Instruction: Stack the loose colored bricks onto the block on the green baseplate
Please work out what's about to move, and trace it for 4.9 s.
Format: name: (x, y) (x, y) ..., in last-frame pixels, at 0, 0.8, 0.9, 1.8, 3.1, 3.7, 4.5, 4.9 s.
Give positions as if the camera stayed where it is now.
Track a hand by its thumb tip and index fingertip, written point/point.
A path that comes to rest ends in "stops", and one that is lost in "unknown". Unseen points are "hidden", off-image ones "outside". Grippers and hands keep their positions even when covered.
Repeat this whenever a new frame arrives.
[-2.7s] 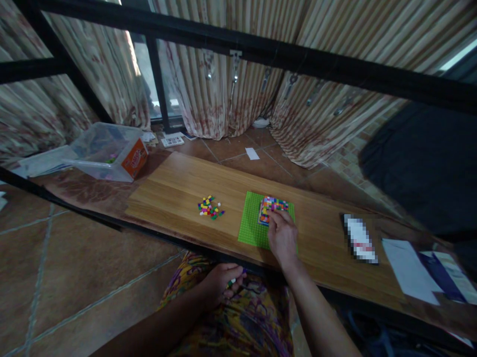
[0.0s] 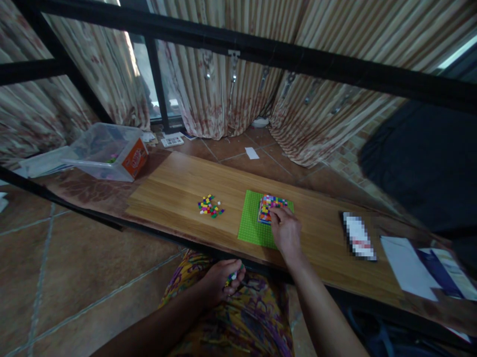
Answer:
small purple brick: (270, 210) hidden hidden (258, 227) (274, 219) (270, 209) hidden hidden

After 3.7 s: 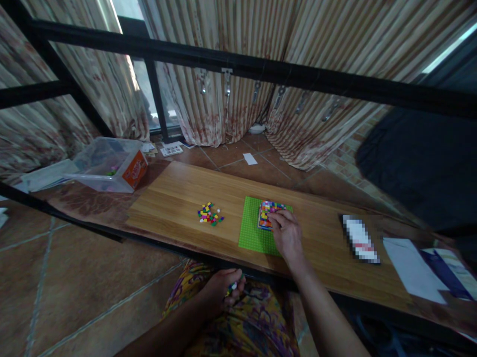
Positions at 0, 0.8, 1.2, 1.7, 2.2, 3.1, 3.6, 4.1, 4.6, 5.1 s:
handful of small colored bricks: (232, 289) (232, 288) (232, 287) (232, 283) (237, 283) (234, 286) (233, 286) (234, 275) (237, 279) (238, 283)
left hand: (244, 269)/(243, 286) (244, 270)/(243, 284) (244, 268)/(243, 285) (240, 264)/(243, 277) (243, 266)/(245, 277) (243, 269)/(245, 279) (241, 266)/(245, 277) (239, 257)/(248, 269) (243, 258)/(247, 273) (252, 269)/(248, 283)
right hand: (272, 218)/(265, 218) (272, 213)/(272, 211) (271, 214)/(271, 212) (265, 240)/(258, 236) (250, 269)/(244, 266) (273, 219)/(269, 218) (273, 222)/(268, 218) (275, 226)/(274, 213) (249, 270)/(241, 268) (254, 274)/(247, 272)

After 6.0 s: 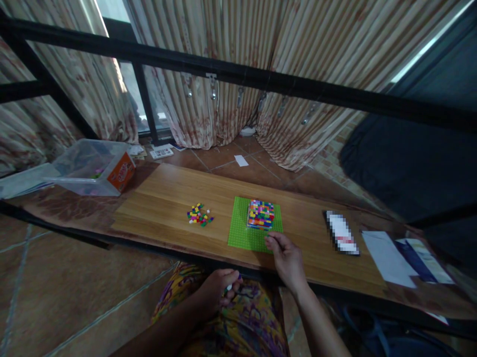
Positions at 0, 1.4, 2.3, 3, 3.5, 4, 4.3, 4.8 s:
left hand: (241, 270)/(240, 284) (240, 268)/(238, 282) (243, 272)/(234, 286) (238, 268)/(236, 283) (236, 269)/(234, 285) (239, 268)/(236, 284) (235, 264)/(235, 282) (236, 261)/(235, 281)
right hand: (270, 239)/(267, 236) (264, 217)/(264, 215) (240, 281)/(237, 280) (272, 222)/(271, 222) (265, 218)/(265, 215) (264, 217)/(266, 214) (266, 228)/(266, 223) (237, 270)/(232, 268)

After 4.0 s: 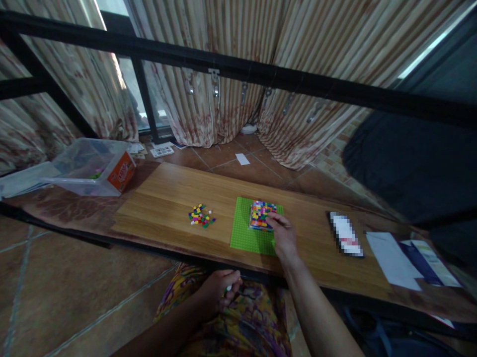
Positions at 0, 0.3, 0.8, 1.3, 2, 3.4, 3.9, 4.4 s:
handful of small colored bricks: (228, 290) (227, 288) (230, 285) (229, 286) (228, 288) (226, 287) (225, 276) (226, 275)
small yellow brick: hidden hidden hidden (257, 258) (276, 218) hidden hidden hidden
left hand: (242, 271)/(239, 286) (238, 266)/(238, 284) (239, 263)/(238, 284) (238, 266)/(244, 277) (237, 268)/(241, 280) (236, 268)/(239, 280) (229, 259)/(236, 262) (227, 258)/(236, 258)
right hand: (267, 218)/(269, 215) (270, 230)/(269, 225) (240, 273)/(235, 270) (259, 262)/(257, 256) (277, 222)/(273, 218) (272, 215)/(273, 214) (280, 222)/(277, 219) (233, 284)/(230, 277)

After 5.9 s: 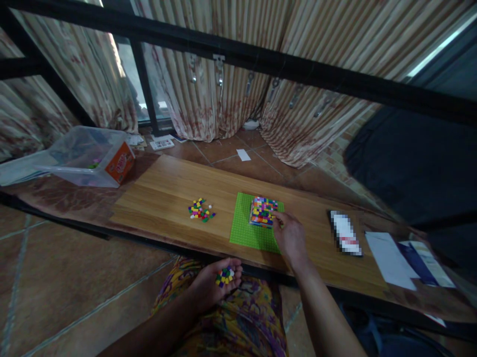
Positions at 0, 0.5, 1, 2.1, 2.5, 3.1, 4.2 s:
small white brick: (232, 273) (231, 273) (231, 273) (235, 277) (244, 269) (249, 265) (275, 217)
left hand: (233, 263)/(237, 263) (235, 262)/(238, 264) (234, 262)/(238, 264) (229, 256)/(243, 255) (236, 262)/(241, 267) (242, 269)/(239, 278) (240, 267)/(238, 279)
right hand: (276, 219)/(270, 213) (276, 216)/(273, 216) (275, 211)/(276, 210) (240, 275)/(234, 267) (246, 273)/(242, 268) (253, 266)/(247, 264) (278, 218)/(274, 216)

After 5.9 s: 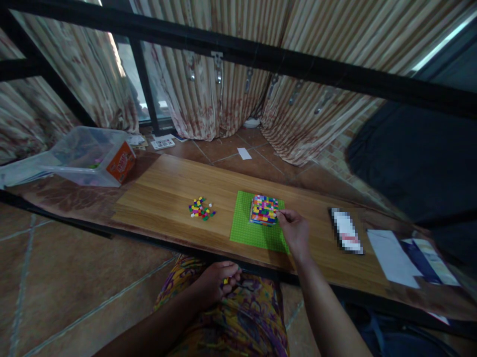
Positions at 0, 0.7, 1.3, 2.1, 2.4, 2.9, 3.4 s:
small green brick: hidden hidden (247, 264) (275, 213) (274, 213) (273, 211) hidden
right hand: (278, 213)/(276, 214) (245, 268)/(239, 260) (251, 267)/(246, 263) (276, 215)/(273, 213) (276, 216)/(274, 212) (276, 211)/(274, 213) (273, 211)/(273, 211)

